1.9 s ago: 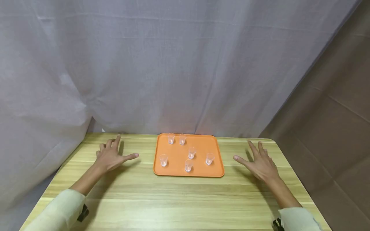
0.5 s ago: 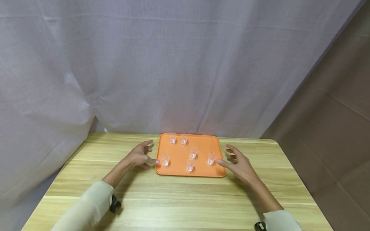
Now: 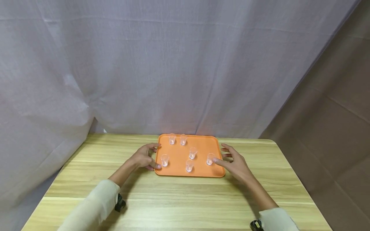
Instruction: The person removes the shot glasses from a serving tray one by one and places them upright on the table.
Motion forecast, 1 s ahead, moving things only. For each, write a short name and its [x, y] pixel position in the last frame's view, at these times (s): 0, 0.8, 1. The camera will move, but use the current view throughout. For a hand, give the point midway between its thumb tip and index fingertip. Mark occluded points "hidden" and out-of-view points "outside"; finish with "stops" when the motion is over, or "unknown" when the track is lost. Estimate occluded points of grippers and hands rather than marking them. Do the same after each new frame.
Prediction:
right hand: [223, 150] [215, 155] [214, 155]

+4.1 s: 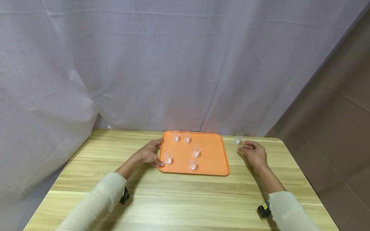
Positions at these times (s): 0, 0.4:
right hand: [247, 144] [237, 148]

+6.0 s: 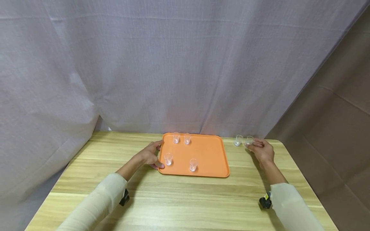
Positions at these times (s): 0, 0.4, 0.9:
right hand: [255, 142] [257, 147] [249, 152]

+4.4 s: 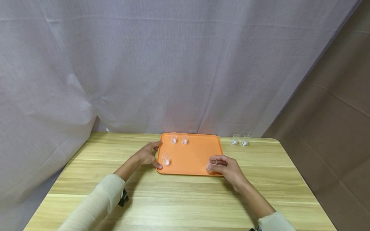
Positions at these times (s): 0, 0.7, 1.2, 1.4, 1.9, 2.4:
clear shot glass: [212, 166] [216, 166] [222, 165] [225, 164] [227, 163] [231, 162]
right hand: [215, 162] [220, 162] [227, 160] [229, 159] [232, 158] [236, 157]

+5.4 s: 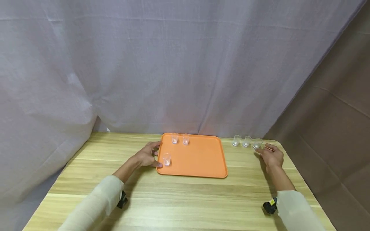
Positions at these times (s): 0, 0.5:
right hand: [265, 146] [255, 151]

